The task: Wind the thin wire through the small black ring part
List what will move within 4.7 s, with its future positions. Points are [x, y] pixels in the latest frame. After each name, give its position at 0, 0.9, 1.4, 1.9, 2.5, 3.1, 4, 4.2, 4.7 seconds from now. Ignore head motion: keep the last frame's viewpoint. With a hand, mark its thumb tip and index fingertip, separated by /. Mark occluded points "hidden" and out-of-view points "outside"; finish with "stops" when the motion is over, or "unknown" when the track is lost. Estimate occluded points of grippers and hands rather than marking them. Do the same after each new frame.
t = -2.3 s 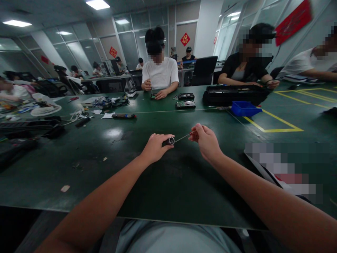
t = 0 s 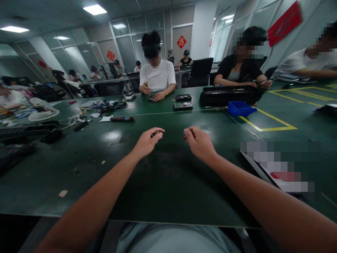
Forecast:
black cylinder with silver ring end: hidden [39, 149] hidden hidden [122, 131] [164, 143] stops
left hand: [161, 134]/[163, 133] [43, 148]/[42, 145] unknown
right hand: [185, 129]/[185, 136] [185, 129]/[185, 136] [184, 130]/[184, 137] [181, 130]/[181, 134] [180, 132]/[180, 135] [183, 134]/[183, 138] [184, 136]/[182, 135] [182, 135]/[185, 141] [182, 141]/[180, 139]

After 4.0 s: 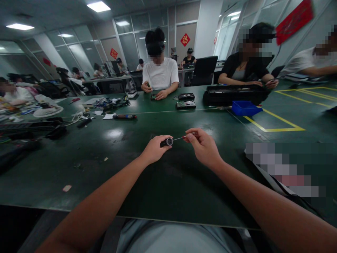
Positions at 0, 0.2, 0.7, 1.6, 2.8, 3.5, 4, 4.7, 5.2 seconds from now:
right hand: [188, 134]/[185, 133] [186, 134]/[188, 140] [185, 139]/[183, 138] [187, 134]/[185, 134] [185, 133]/[187, 138] [193, 126]/[189, 131] [191, 127]/[188, 131] [188, 132]/[184, 135] [189, 132]/[186, 131]

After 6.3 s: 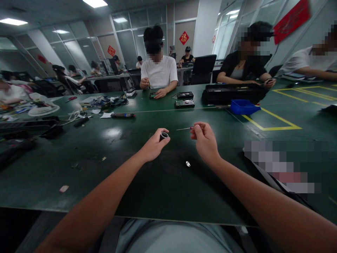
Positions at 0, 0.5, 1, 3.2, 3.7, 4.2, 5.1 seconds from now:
black cylinder with silver ring end: [164, 136] hidden hidden hidden hidden [60, 135] [168, 138]
thin red-handled screwdriver: [189, 129] [188, 130] [187, 130] [187, 131] [187, 131] [187, 132] [188, 140]
left hand: [169, 138]/[169, 133] [190, 167]/[191, 159] [171, 136]/[174, 136] unknown
right hand: [196, 125]/[194, 125] [194, 126]/[192, 126] [194, 125]/[192, 127] [194, 126]/[191, 127] [194, 126]/[191, 127] [193, 126]/[190, 128] [187, 127]/[190, 133]

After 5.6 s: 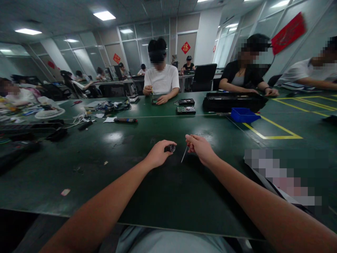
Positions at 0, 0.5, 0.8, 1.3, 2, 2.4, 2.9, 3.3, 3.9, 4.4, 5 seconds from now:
thin red-handled screwdriver: [186, 150] [185, 140] [185, 140] [186, 139] [184, 142] [185, 142] [186, 140] [188, 141] [186, 139] [184, 142] [181, 142]
left hand: [171, 153]/[177, 145] [173, 150]/[175, 141] [172, 150]/[176, 141] [173, 150]/[175, 140] [173, 150]/[174, 141] [173, 151]/[175, 142] [173, 151]/[176, 142] [172, 150]/[175, 141] [174, 150]/[176, 141] [172, 150]/[174, 141] [170, 148]/[171, 139]
right hand: [185, 135]/[186, 142] [189, 133]/[188, 136] [190, 134]/[188, 136] [191, 132]/[189, 135] [186, 139]/[185, 139] [190, 135]/[185, 135] [191, 132]/[187, 136] [195, 130]/[192, 135] [190, 132]/[188, 136] [185, 134]/[188, 145] [183, 142]/[181, 142]

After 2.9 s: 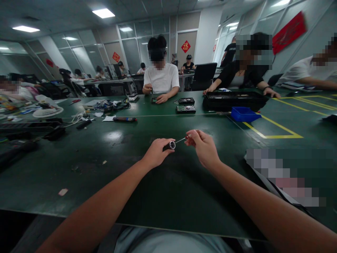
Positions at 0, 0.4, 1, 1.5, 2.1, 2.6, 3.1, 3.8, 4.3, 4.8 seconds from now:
right hand: [191, 130]/[187, 135] [195, 128]/[192, 134] [190, 131]/[188, 135] [185, 133]/[188, 144] [183, 141]/[181, 141] [186, 137]/[183, 135] [191, 129]/[187, 133] [192, 130]/[189, 134] [189, 131]/[187, 136] [185, 133]/[190, 145]

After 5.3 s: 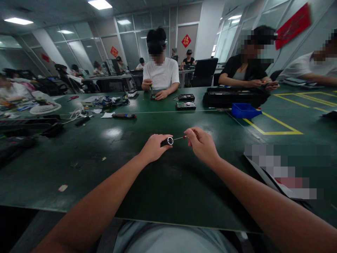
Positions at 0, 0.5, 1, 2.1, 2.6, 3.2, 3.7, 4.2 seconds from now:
small dark ring insert: hidden hidden hidden hidden hidden [173, 146] [177, 151] [177, 151]
left hand: [171, 146]/[173, 137] [170, 145]/[172, 135] [171, 145]/[172, 136] [171, 148]/[175, 138] [171, 149]/[174, 139] [171, 150]/[175, 140] [171, 149]/[174, 140] [172, 139]/[171, 138]

